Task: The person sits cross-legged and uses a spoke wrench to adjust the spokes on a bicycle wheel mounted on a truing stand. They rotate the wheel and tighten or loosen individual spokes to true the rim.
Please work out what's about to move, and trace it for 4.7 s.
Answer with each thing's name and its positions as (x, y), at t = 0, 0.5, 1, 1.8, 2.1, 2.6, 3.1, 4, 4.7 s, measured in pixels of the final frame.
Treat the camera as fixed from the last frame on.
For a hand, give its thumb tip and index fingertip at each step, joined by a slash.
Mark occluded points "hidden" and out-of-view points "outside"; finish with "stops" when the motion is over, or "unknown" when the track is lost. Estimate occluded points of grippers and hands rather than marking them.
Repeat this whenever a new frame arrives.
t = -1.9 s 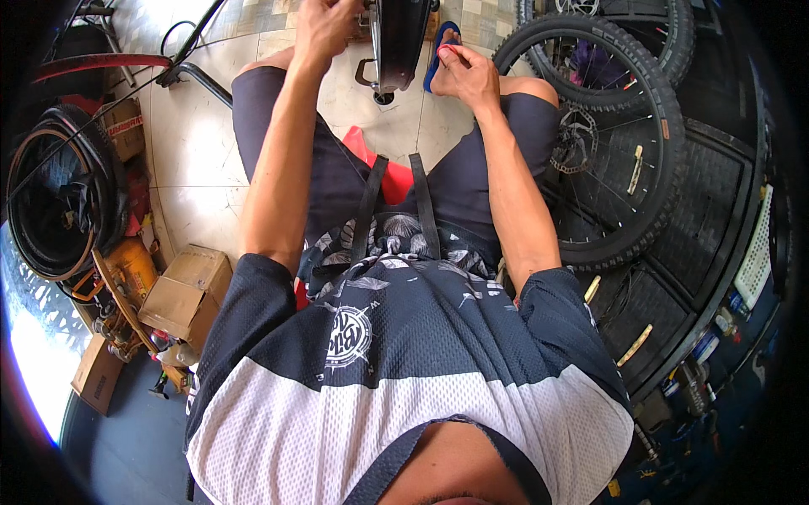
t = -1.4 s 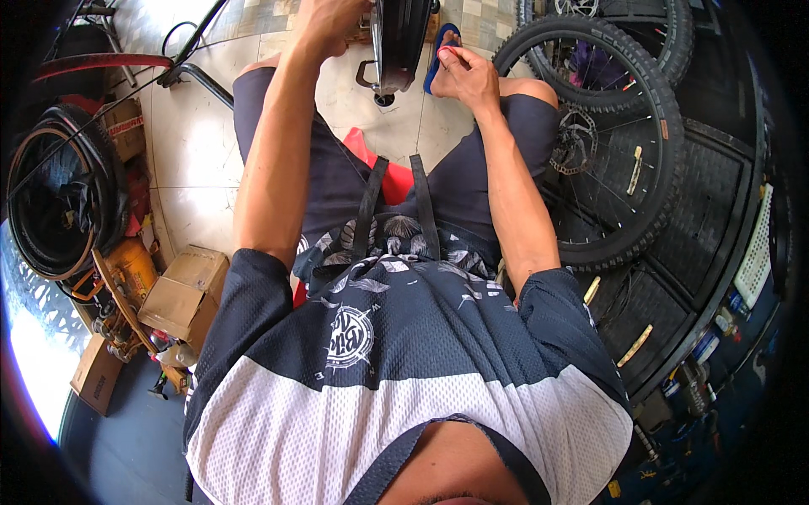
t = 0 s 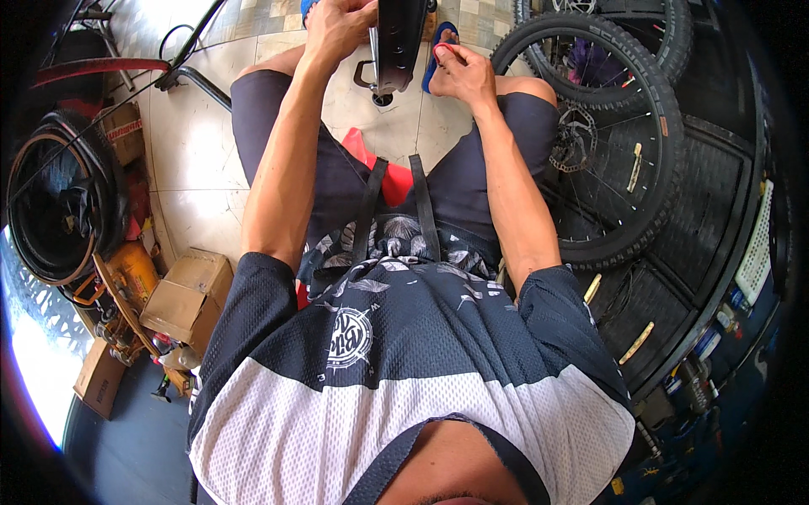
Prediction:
black bicycle wheel without a tire: (399, 38) (381, 28) (403, 30) (417, 28) (419, 26) (418, 28) stops
red spoke wrench: (445, 48) (404, 57) (398, 56) (389, 56) stops
right hand: (439, 50)/(442, 52) (393, 55)/(394, 60) (391, 57)/(397, 57) (388, 53)/(387, 53) (390, 46)/(384, 48) (395, 40)/(383, 45) (408, 35)/(404, 35) (385, 52)/(391, 50) (389, 49)/(390, 47)

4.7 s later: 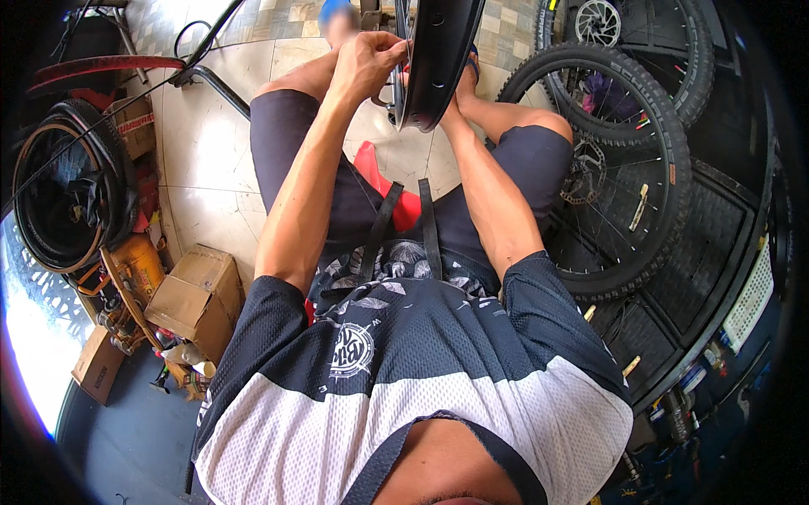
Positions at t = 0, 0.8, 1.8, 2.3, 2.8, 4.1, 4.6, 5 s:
black bicycle wheel without a tire: (436, 61) (434, 60) (422, 54) (423, 57) (422, 63) (422, 58) (421, 56) (410, 52)
red spoke wrench: (406, 72) hidden (467, 59) (466, 63) (463, 62) (459, 63) (459, 63) (449, 67)
left hand: (408, 43)/(401, 43) (407, 41)/(400, 42) (399, 37)/(396, 37) (401, 38)/(396, 42) (396, 13)/(392, 16) (402, 47)/(397, 40) (400, 39)/(395, 35) (393, 47)/(393, 46)
right hand: (408, 72)/(409, 69) (410, 70)/(417, 71) (459, 64)/(467, 71) (456, 64)/(465, 71) (455, 65)/(462, 74) (452, 65)/(461, 74) (453, 65)/(461, 75) (446, 66)/(444, 76)

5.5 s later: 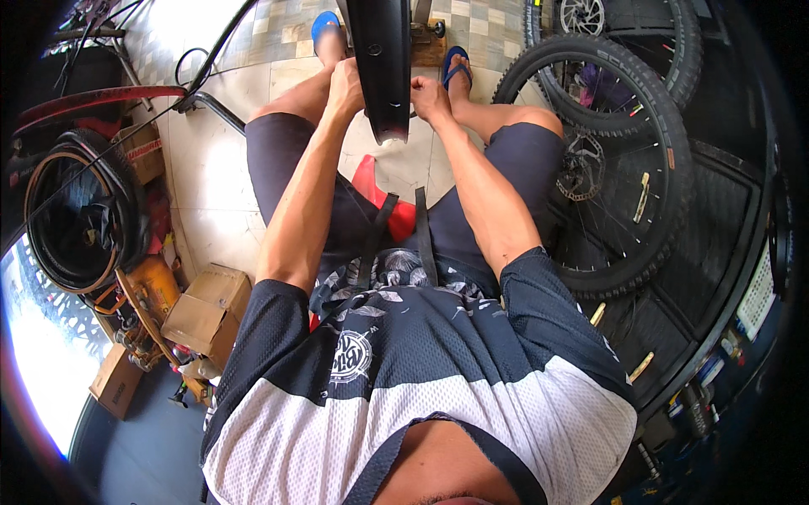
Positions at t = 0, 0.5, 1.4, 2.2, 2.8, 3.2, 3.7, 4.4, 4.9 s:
black bicycle wheel without a tire: (384, 63) (411, 63) (422, 65) (416, 60) (405, 63) (401, 61) (399, 64) (396, 76) (394, 76)
red spoke wrench: hidden hidden (394, 87) (419, 75) (441, 66) (448, 72) stops
left hand: (380, 70)/(376, 69) (384, 67)/(382, 65) (386, 66)/(384, 63) (384, 61)/(382, 56) (383, 58)/(382, 51) (388, 67)/(387, 63) (382, 61)/(378, 63) (362, 24)/(364, 28) (360, 15)/(359, 18)
right hand: (396, 84)/(404, 91) (393, 88)/(405, 89) (396, 82)/(395, 80) (399, 81)/(399, 76) (437, 73)/(444, 66) (443, 77)/(449, 69) (440, 80)/(447, 73) stops

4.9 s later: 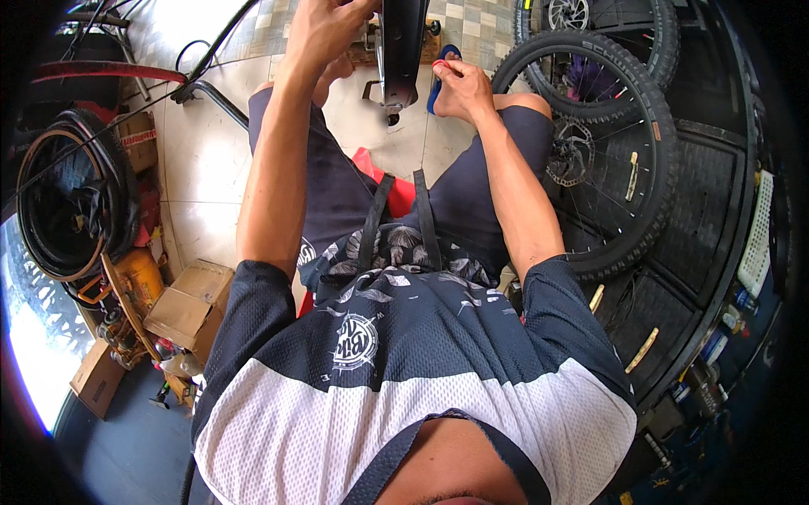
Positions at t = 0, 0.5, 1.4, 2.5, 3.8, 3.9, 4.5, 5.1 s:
black bicycle wheel without a tire: (402, 48) (380, 25) (387, 15) (417, 7) (405, 51) (405, 53) (383, 29) (393, 35)
red spoke wrench: (441, 64) (413, 66) hidden hidden (432, 56) (432, 57) (406, 66) (408, 75)
left hand: outside (364, 2)/(368, 10) (369, 12)/(374, 25) (381, 5)/(383, 22) (380, 4)/(379, 13) (380, 4)/(379, 13) (368, 16)/(377, 14) (374, 20)/(378, 30)
right hand: (436, 67)/(443, 65) (407, 68)/(413, 73) (388, 70)/(400, 77) (391, 71)/(393, 70) (426, 59)/(430, 55) (426, 60)/(430, 55) (399, 68)/(406, 73) (391, 76)/(403, 82)

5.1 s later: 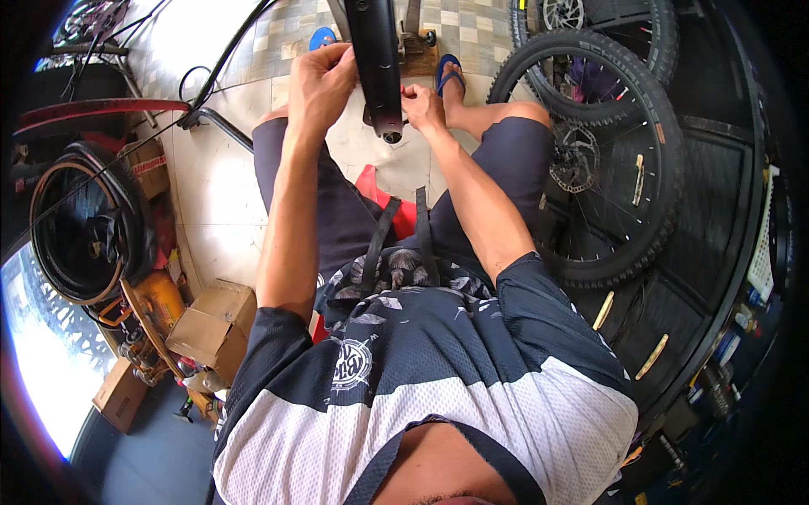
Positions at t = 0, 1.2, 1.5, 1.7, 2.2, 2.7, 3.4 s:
black bicycle wheel without a tire: (378, 61) (396, 62) (397, 60) (396, 60) (392, 61) (386, 61) (393, 58)
red spoke wrench: (404, 92) hidden hidden hidden hidden (422, 80) (422, 78)
left hand: (357, 48)/(364, 56) (368, 47)/(370, 55) (367, 46)/(369, 55) (367, 48)/(369, 57) (362, 31)/(365, 37) (352, 8)/outside (373, 70)/(376, 79)
right hand: (388, 94)/(401, 99) (390, 90)/(397, 90) (392, 92)/(390, 85) (390, 92)/(393, 87) (401, 82)/(418, 86) (405, 82)/(420, 87) (408, 82)/(424, 88)

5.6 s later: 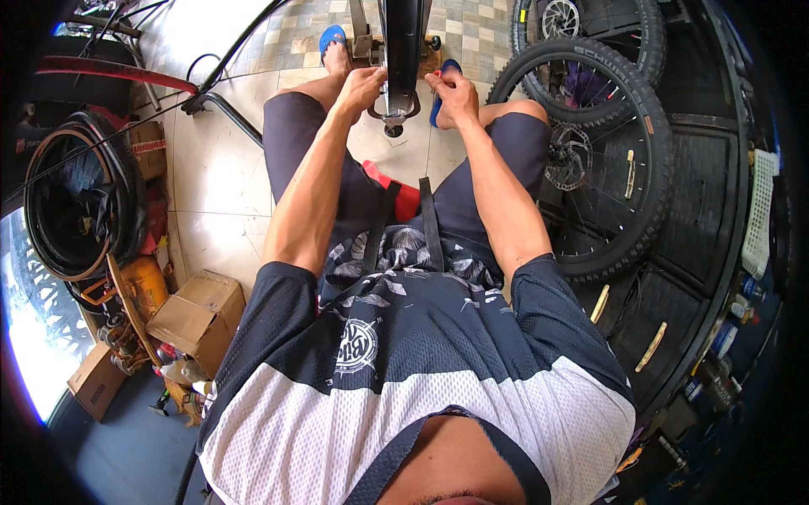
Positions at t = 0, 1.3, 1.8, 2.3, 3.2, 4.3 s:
black bicycle wheel without a tire: (403, 53) (403, 49) (403, 48) (404, 50) (403, 56) (390, 38)
red spoke wrench: (436, 74) (436, 72) (436, 71) (436, 73) (438, 69) (418, 78)
left hand: (385, 69)/(392, 80) outside outside (384, 46)/(387, 46) (385, 39)/(388, 40) (376, 46)/(381, 52)
right hand: (426, 77)/(439, 83) (425, 73)/(437, 81) (426, 73)/(437, 80) (425, 73)/(438, 80) (427, 72)/(439, 81) (412, 78)/(419, 84)

